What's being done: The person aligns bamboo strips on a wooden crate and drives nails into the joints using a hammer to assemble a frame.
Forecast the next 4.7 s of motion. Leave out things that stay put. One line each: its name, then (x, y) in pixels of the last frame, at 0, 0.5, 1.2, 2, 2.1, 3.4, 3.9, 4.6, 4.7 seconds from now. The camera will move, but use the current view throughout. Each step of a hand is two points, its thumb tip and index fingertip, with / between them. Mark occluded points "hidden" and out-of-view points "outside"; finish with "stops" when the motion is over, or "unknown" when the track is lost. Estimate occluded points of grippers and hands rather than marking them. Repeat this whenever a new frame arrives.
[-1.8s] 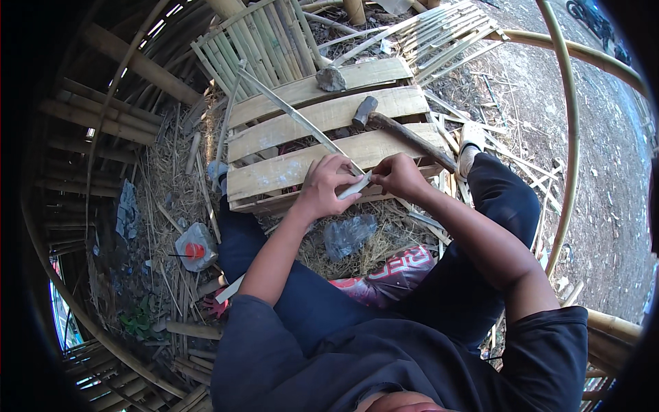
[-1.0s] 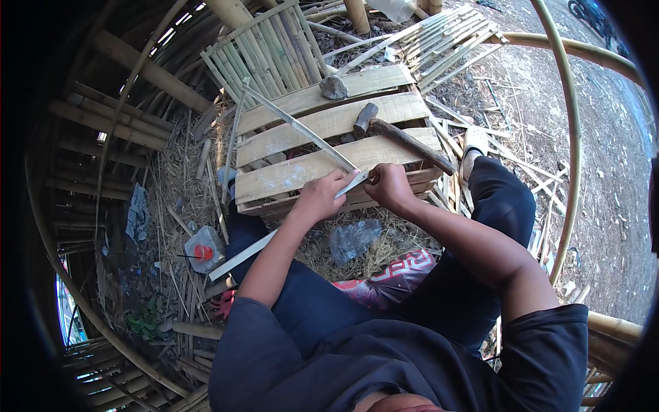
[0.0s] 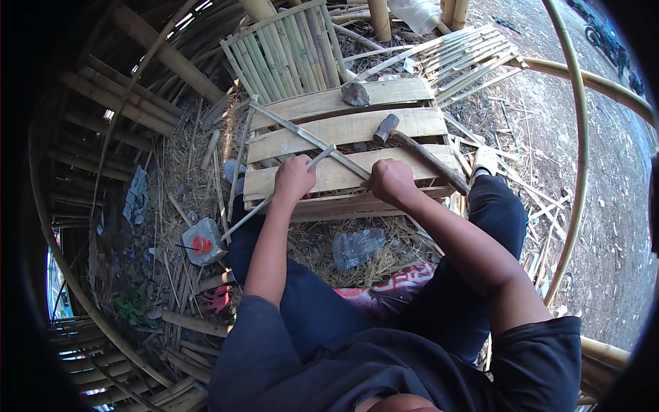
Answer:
hammer with wooden handle: (417, 149) (417, 149) (417, 149) (417, 149) (417, 149) (417, 149) (402, 137) (414, 140) (417, 139)
L-shaped joined bamboo strips: (299, 131) (299, 129) (305, 102) stops
single bamboo strip with nail: (267, 202) (281, 194) (281, 173) (277, 175) (274, 179) (276, 208) (276, 206) (264, 215) (263, 215)
left hand: (318, 165)/(315, 164) (337, 147)/(320, 154) (334, 128)/(318, 131) (331, 128)/(322, 111) (327, 129)/(320, 113) (339, 166)/(347, 153) (340, 160)/(347, 152) stops
right hand: (374, 183)/(380, 180) (368, 182)/(379, 174) (358, 166)/(361, 167) (355, 156)/(361, 158) (355, 157)/(361, 159) (360, 161)/(362, 157) (394, 143)/(410, 138) (427, 152)/(443, 160) (426, 155)/(444, 170)

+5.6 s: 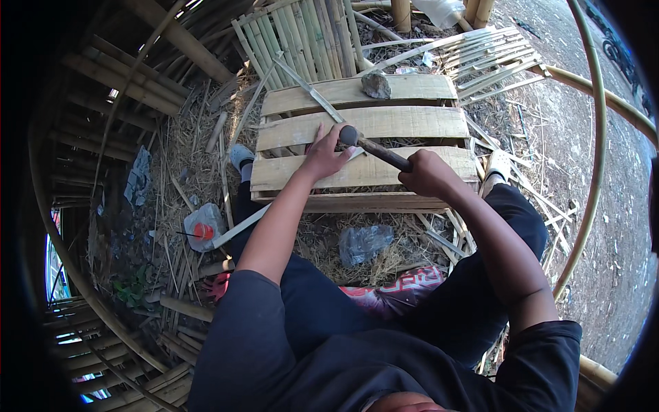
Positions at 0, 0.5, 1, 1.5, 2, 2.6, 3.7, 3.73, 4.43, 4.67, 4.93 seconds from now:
hammer with wooden handle: (383, 153) (385, 153) (384, 152) (384, 147) (386, 152) (379, 143) (383, 132) (384, 135) (388, 126) (383, 132) (381, 162)
single bamboo strip with nail: (265, 210) (268, 209) (267, 210) (268, 209) (266, 210) (266, 211) (267, 211) (269, 209) (271, 208) (273, 208) (279, 203)
left hand: (351, 148)/(348, 127) (350, 147)/(352, 126) (338, 143)/(349, 123) (336, 146)/(349, 131) (338, 140)/(355, 124) (342, 144)/(353, 133) (339, 141)/(351, 135) (341, 140)/(353, 135) stops
right hand: (402, 175)/(411, 175) (407, 176)/(413, 177) (410, 173)/(416, 175) (406, 172)/(413, 173) (410, 178)/(419, 178) (400, 177)/(413, 183) (395, 169)/(405, 179) (397, 174)/(408, 183) (396, 169)/(408, 181) (398, 168)/(409, 181) (397, 185)/(408, 198)

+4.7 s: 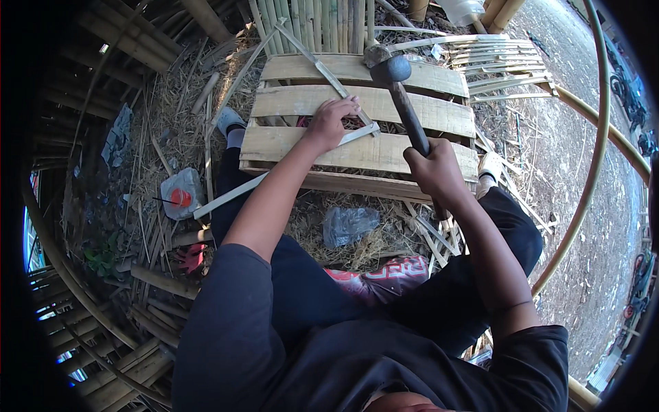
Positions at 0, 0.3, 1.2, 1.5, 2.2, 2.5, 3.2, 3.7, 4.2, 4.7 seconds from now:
hammer with wooden handle: (408, 115) (395, 145) (419, 124) (407, 125) (425, 119) (425, 124) (434, 136) stops
L-shaped joined bamboo strips: (320, 67) (325, 65) (319, 69) (319, 68) (317, 65) (317, 65) (317, 65) (348, 48) (328, 43) (316, 12)
single bamboo strip with nail: (262, 178) (269, 173) (274, 171) (285, 169) (286, 159) (274, 159) (262, 161) (240, 154) (224, 153) (217, 160)
left hand: (347, 113)/(358, 110) (347, 111)/(359, 108) (361, 137)/(358, 127) (364, 134)/(359, 128) (345, 132)/(339, 125) (333, 122)/(330, 119) (312, 126)/(308, 129) (291, 113)/(289, 118) (271, 107)/(271, 110) (264, 101)/(266, 97)
right hand: (409, 154)/(417, 169) (401, 171)/(411, 186) (420, 156)/(426, 172) (413, 158)/(419, 172) (429, 139)/(436, 144) (435, 145)/(443, 141) (327, 26)/(341, 3) (367, 46)/(380, 45) (354, 36)/(374, 36) (351, 39)/(369, 51)

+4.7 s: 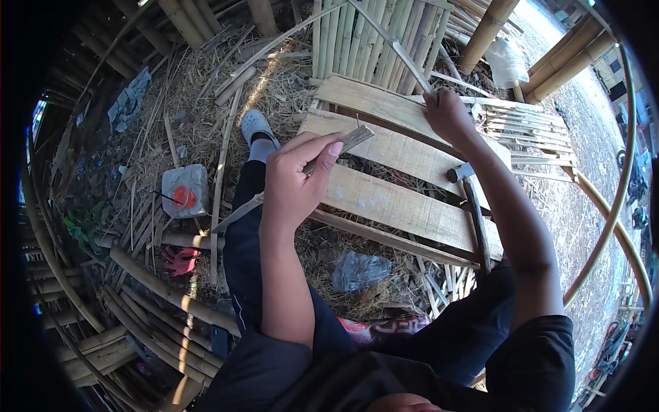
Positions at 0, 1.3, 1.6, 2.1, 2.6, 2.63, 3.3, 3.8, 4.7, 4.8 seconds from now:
L-shaped joined bamboo strips: (396, 47) (400, 119) (420, 117) (417, 99) (411, 153) (411, 151) (409, 141) (410, 145) stops
single bamboo strip with nail: (262, 198) (293, 232) (283, 237) (284, 233) (283, 240) (284, 241) (312, 209) (316, 210) stops
left hand: (340, 145)/(339, 137) (391, 195)/(393, 176) (381, 189)/(385, 168) (369, 167)/(362, 163) (373, 177)/(369, 173) (376, 180)/(372, 175) (400, 214)/(407, 200) stops
right hand: (424, 91)/(435, 107) (407, 201)/(408, 195) (420, 175)/(414, 183) (412, 199)/(403, 203) (404, 241)/(399, 246) (404, 242)/(399, 247) (409, 242)/(411, 255) (407, 244)/(415, 254) (415, 273)/(421, 217) (415, 273)/(420, 217)

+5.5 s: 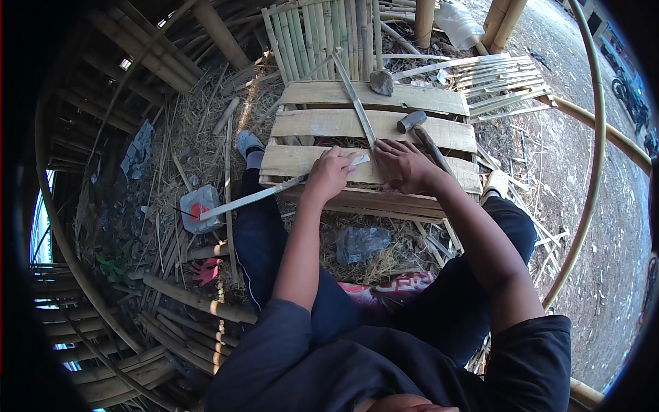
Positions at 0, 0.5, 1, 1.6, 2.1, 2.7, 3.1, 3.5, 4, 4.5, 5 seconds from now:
L-shaped joined bamboo strips: (356, 104) (349, 95) (349, 92) (352, 88) (357, 61) (314, 123) (300, 138) (302, 142) (300, 141) (300, 141) (303, 133)
single bamboo strip with nail: (285, 185) (286, 187) (295, 186) (286, 182) (269, 184) (263, 204) (281, 204) (297, 198) (300, 199) (299, 200) (304, 202)
left hand: (353, 168)/(359, 155) (347, 162)/(352, 148) (361, 160)/(364, 145) (340, 151)/(342, 136) (318, 140)/(317, 124) (329, 149)/(331, 133) (345, 155)/(344, 140) (364, 153)/(363, 140) (363, 154)/(363, 143) (363, 155)/(361, 145) (368, 157)/(364, 150)
right hand: (389, 188)/(378, 147) (384, 162)/(381, 150) (382, 151)/(385, 152) (374, 138)/(380, 147) (398, 105)/(404, 122) (385, 133)/(398, 146) (375, 139)/(389, 145) (380, 141)/(395, 144) (385, 143)/(401, 137) (389, 147)/(400, 155) (386, 124)/(390, 135)

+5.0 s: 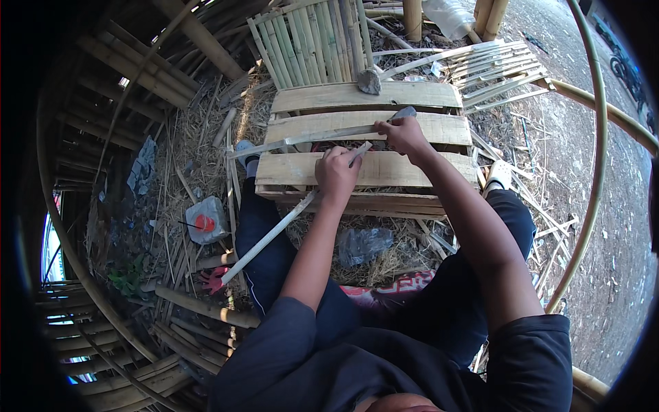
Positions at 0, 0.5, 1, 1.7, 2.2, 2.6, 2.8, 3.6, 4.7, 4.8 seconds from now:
L-shaped joined bamboo strips: (295, 140) (293, 143) (294, 141) (294, 142) (287, 145) (288, 144) (277, 147) (278, 146) (267, 158) (268, 159)
single bamboo strip with nail: (300, 208) (306, 208) (308, 206) (302, 214) (311, 201) (311, 201) (303, 207) (408, 206) (402, 195) (402, 195)
left hand: (360, 158)/(356, 152) (364, 155)/(358, 153) (364, 155)/(359, 153) (355, 153)/(352, 151) (325, 150)/(327, 127) (320, 144)/(330, 129) (318, 144)/(328, 130) (320, 134)/(339, 116) (318, 127)/(315, 118) (319, 127)/(315, 120)
right hand: (376, 124)/(382, 134) (374, 129)/(381, 140) (375, 123)/(382, 136) (379, 124)/(384, 137) (370, 127)/(375, 141) (326, 180)/(337, 208) (317, 185)/(328, 206) (411, 142)/(406, 146) (372, 141)/(371, 130) (373, 141)/(372, 130)

